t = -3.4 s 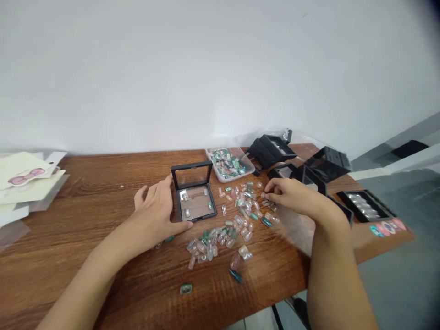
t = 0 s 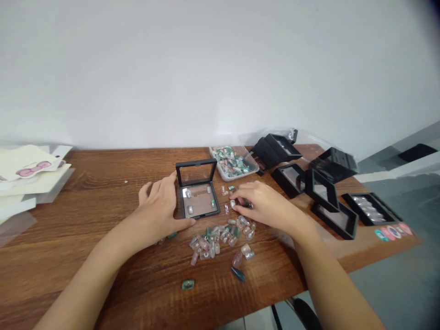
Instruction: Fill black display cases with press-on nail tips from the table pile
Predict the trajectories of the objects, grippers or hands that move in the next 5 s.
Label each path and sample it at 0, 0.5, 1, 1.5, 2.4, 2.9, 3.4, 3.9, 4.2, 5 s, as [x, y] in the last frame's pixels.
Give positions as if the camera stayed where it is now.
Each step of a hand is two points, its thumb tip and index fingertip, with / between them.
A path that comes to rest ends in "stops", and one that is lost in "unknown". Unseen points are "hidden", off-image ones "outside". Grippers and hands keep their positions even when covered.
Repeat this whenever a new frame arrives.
silver glitter nail tip: [232, 203] [230, 199] [223, 210] [217, 211] stops
right hand: [235, 206]/[234, 204] [234, 201]/[229, 198] [226, 211]/[222, 210] [224, 223]/[220, 222] [220, 228]/[215, 230] [218, 228]/[216, 228] [220, 222]/[218, 224] [226, 217]/[219, 219] [221, 229]/[213, 233] [214, 250]/[217, 247]

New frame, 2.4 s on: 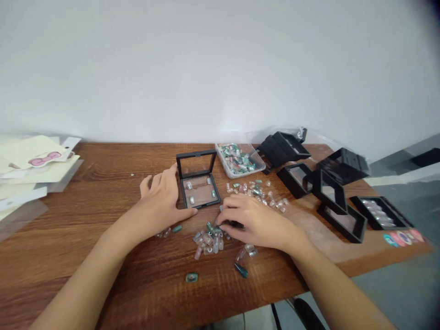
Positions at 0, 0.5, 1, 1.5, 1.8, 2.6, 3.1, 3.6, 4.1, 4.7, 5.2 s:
right hand: [224, 224]/[219, 226] [223, 224]/[221, 225] [224, 218]/[223, 221] [231, 214]/[224, 215] [226, 226]/[218, 230] [218, 246]/[221, 243] [225, 217]/[216, 217] [224, 219]/[217, 216] [217, 259]/[227, 259] [209, 277]/[201, 272] [219, 260]/[207, 265]

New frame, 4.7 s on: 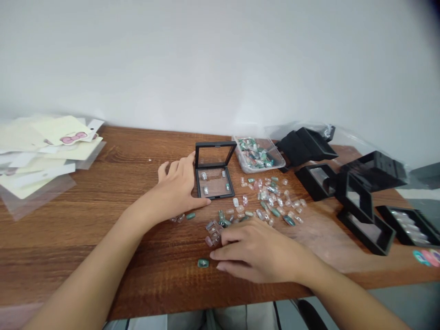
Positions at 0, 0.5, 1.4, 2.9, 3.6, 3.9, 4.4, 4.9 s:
open black display case: [214, 171] [215, 172] [214, 172] [225, 180] stops
clear jeweled nail tip: [214, 254] [214, 253] [215, 252] [222, 200] [221, 196] stops
wide green jeweled nail tip: [203, 263] [203, 263] [203, 263] [203, 263] [203, 263] [203, 263] [203, 265] [215, 229]
left hand: [209, 198]/[200, 151] [209, 198]/[199, 151] [209, 198]/[199, 152] [217, 209]/[212, 161] [214, 205]/[208, 167] [216, 211]/[207, 153] [217, 213]/[208, 150] [215, 211]/[210, 153]
right hand: [221, 266]/[213, 260] [231, 251]/[219, 254] [226, 259]/[218, 256] [226, 202]/[222, 197] [227, 210]/[222, 204] [221, 251]/[210, 253] [216, 263]/[207, 263] [222, 232]/[218, 228]

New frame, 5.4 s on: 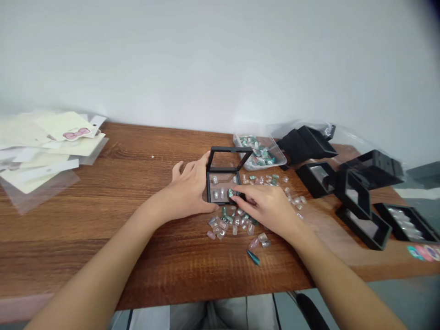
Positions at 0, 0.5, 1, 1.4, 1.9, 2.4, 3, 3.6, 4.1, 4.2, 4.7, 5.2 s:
right hand: [235, 197]/[232, 191] [234, 198]/[230, 192] [236, 197]/[230, 187] [230, 223]/[223, 221] [233, 216]/[222, 213] [234, 220]/[225, 214] [235, 220]/[226, 218] [236, 220]/[234, 220] [233, 214]/[240, 216] [233, 218]/[241, 220] [238, 211]/[230, 212] [235, 219]/[225, 217]

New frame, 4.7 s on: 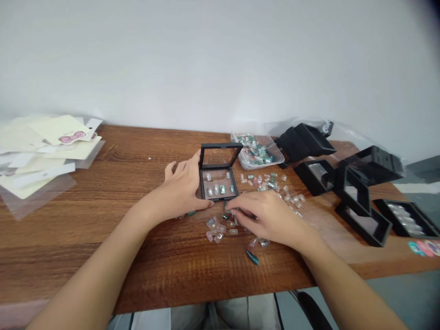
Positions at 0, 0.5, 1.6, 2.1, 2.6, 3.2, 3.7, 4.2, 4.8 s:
dark green jeweled nail tip: [227, 216] [226, 218] [231, 194] [230, 195] [225, 185] stops
right hand: [236, 211]/[229, 213] [233, 220]/[223, 218] [232, 199]/[232, 193] [231, 199]/[231, 193] [231, 212]/[226, 209] [241, 199]/[237, 199] [232, 213]/[221, 213] [226, 217]/[226, 206] [223, 213]/[224, 211]

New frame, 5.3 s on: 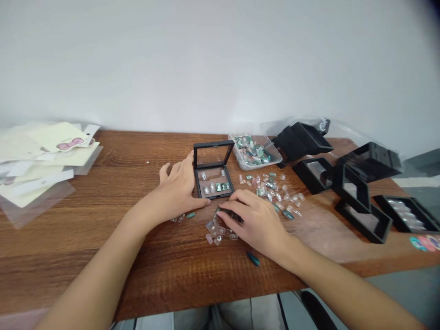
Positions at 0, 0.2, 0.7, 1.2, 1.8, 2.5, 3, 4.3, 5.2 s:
right hand: [222, 210]/[223, 211] [221, 212]/[220, 210] [217, 218]/[219, 210] [216, 217]/[220, 213] [219, 211]/[219, 210] [213, 216]/[215, 206] [210, 214]/[215, 208] [218, 222]/[214, 206] [217, 221]/[210, 210]

